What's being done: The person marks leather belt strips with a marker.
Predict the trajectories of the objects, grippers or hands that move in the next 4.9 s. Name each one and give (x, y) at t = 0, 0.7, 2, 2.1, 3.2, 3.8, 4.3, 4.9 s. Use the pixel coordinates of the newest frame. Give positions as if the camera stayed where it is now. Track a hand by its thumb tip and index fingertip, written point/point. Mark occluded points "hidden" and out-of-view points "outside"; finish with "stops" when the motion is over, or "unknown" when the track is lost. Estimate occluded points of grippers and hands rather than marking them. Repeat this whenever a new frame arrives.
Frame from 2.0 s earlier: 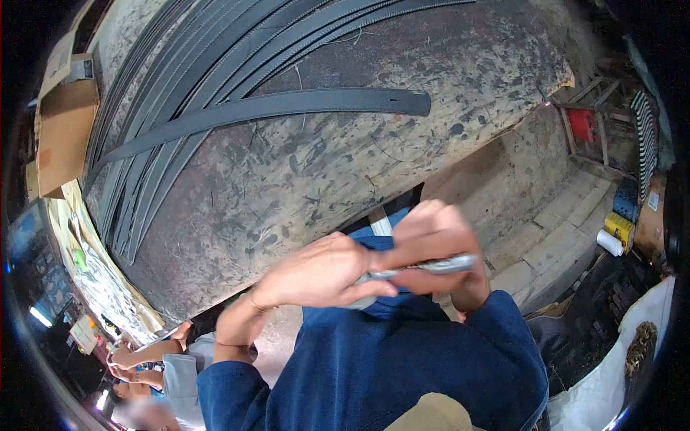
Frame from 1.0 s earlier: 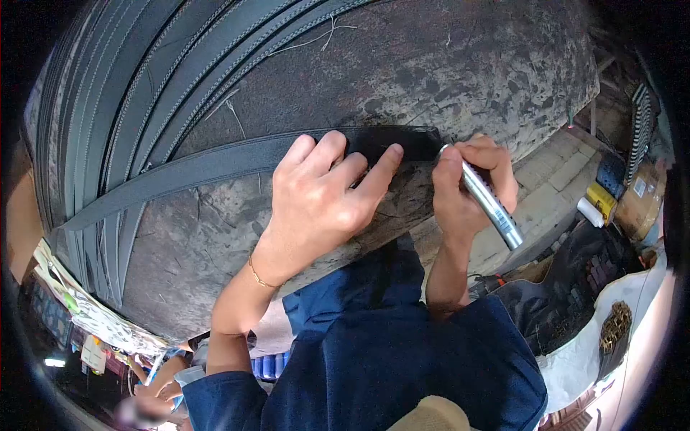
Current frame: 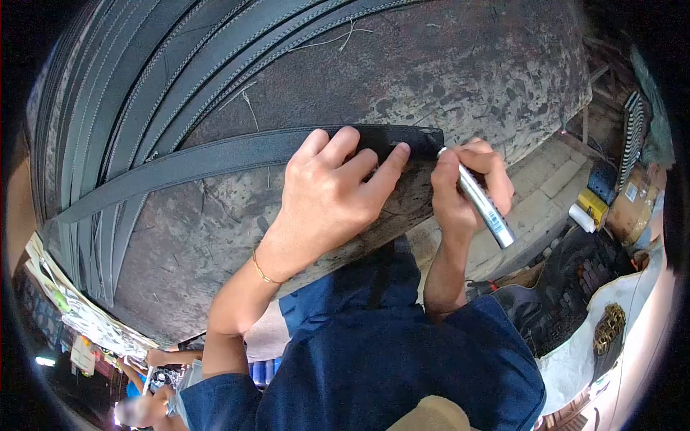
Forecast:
black leather belt strip: (239, 153) (231, 155) (220, 166) stops

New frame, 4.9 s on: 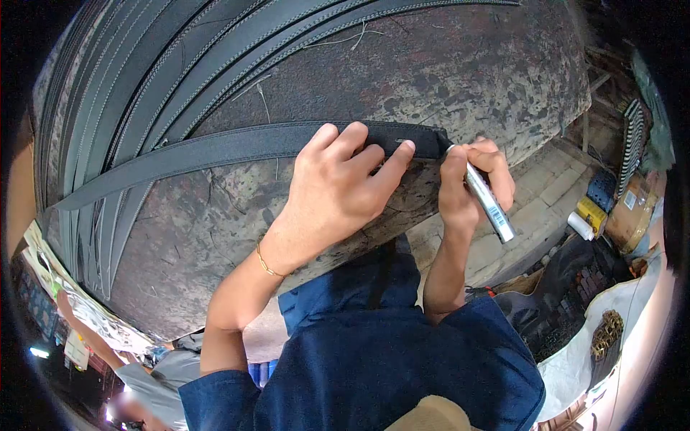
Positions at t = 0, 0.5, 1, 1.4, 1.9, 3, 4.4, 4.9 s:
silver marker with black tip: (480, 189) (480, 189) (483, 189) (484, 189) (483, 187) (491, 167) (494, 173) (499, 175)
right hand: (450, 141)/(461, 157) (451, 143)/(461, 157) (454, 142)/(465, 156) (454, 140)/(465, 156) (452, 140)/(464, 154) (463, 127)/(467, 150) (469, 130)/(472, 153) (476, 131)/(478, 155)

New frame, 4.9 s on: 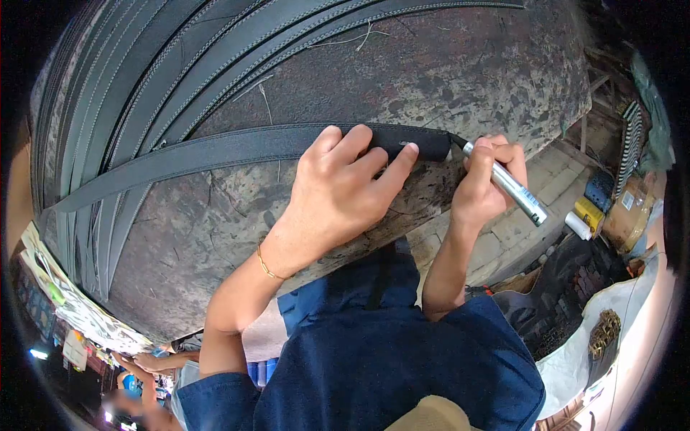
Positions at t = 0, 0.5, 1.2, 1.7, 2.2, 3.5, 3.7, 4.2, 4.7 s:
silver marker with black tip: (501, 179) (504, 180) (500, 175) (497, 174) (501, 175) (516, 167) (505, 175) (502, 176) (509, 148)
right hand: (479, 135)/(481, 159) (483, 132)/(484, 158) (476, 133)/(479, 157) (473, 133)/(475, 157) (476, 134)/(477, 157) (498, 125)/(491, 155) (483, 135)/(484, 171) (478, 134)/(483, 171) (485, 109)/(482, 140)

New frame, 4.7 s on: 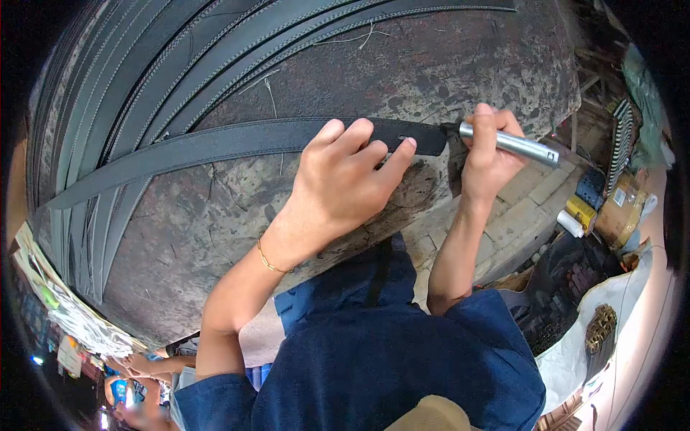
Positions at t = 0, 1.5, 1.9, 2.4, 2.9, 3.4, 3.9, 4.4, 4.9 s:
silver marker with black tip: (502, 141) (496, 148) (502, 149) (520, 151) (521, 151) (525, 152) (490, 169) (454, 176) (439, 207)
black leather belt strip: (239, 138) hidden (238, 138) (220, 124) (209, 117) (196, 110) (121, 109) stops
small metal thread snips: hidden hidden hidden (325, 158) (348, 164) (372, 170) (397, 177) hidden hidden
right hand: (479, 105)/(477, 134) (472, 108)/(471, 138) (480, 109)/(475, 133) (510, 114)/(503, 136) (515, 114)/(499, 133) (526, 117)/(504, 133) (480, 147)/(462, 144) (415, 161)/(412, 155) (400, 203)/(379, 151)

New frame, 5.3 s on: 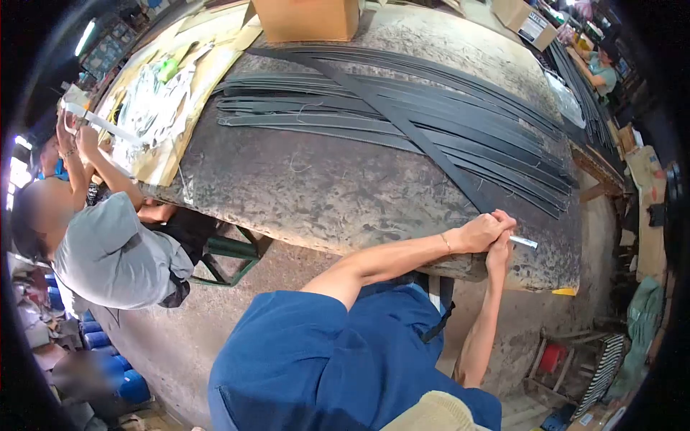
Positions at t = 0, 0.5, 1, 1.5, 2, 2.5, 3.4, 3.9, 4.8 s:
silver marker with black tip: (512, 238) (492, 231) (493, 236) (494, 244) (535, 232) (533, 248) (547, 231) (611, 226) (533, 123)
black leather belt strip: (390, 114) (390, 114) (390, 114) (390, 114) (408, 134) (419, 146) (411, 132) (454, 116) (428, 96)
left hand: (502, 238)/(512, 224) (476, 239)/(483, 212) (457, 234)/(458, 225) (472, 247)/(462, 239) (444, 189)/(447, 172) (485, 208)/(485, 202) (492, 203)/(491, 194) (367, 80)/(368, 72) (408, 79)/(405, 72)
right hand: (504, 225)/(494, 215) (489, 213)/(470, 195) (486, 216)/(469, 221) (499, 229)/(479, 230) (527, 229)/(525, 227) (518, 250)/(522, 241) (534, 226)/(531, 226) (603, 210)/(600, 214) (532, 125)/(534, 127)

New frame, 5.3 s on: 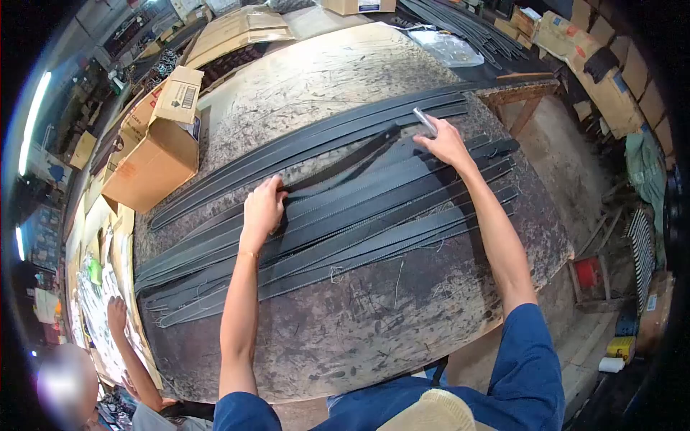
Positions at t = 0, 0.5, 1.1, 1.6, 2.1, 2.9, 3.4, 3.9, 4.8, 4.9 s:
silver marker with black tip: (427, 123) (453, 211) (646, 301) (641, 290) (612, 294) (496, 312) (442, 294) (428, 281) stops
black leather belt strip: (286, 190) (249, 235) hidden hidden hidden hidden hidden hidden hidden hidden
black leather belt strip: hidden hidden (349, 357) (365, 359) (384, 358) (312, 332) (320, 325) (330, 323) (330, 326) (319, 317)
small metal thread snips: hidden hidden hidden hidden hidden hidden hidden (334, 340) (369, 337) hidden
left hand: (284, 192)/(279, 187) (283, 274)/(286, 262) (320, 342)/(307, 324) (313, 330)/(291, 302) (254, 332)/(244, 329) (154, 294)/(140, 280) (347, 327)/(335, 326) (344, 334)/(338, 327) (424, 339)/(422, 325) (413, 326)/(410, 313)
right hand: (418, 136)/(426, 119) (433, 222)/(415, 191) (645, 294)/(642, 274) (638, 294)/(636, 252) (610, 285)/(604, 248) (478, 305)/(473, 296) (446, 310)/(447, 299) (550, 267)/(548, 259) (503, 286)/(504, 277) (491, 288)/(491, 280)

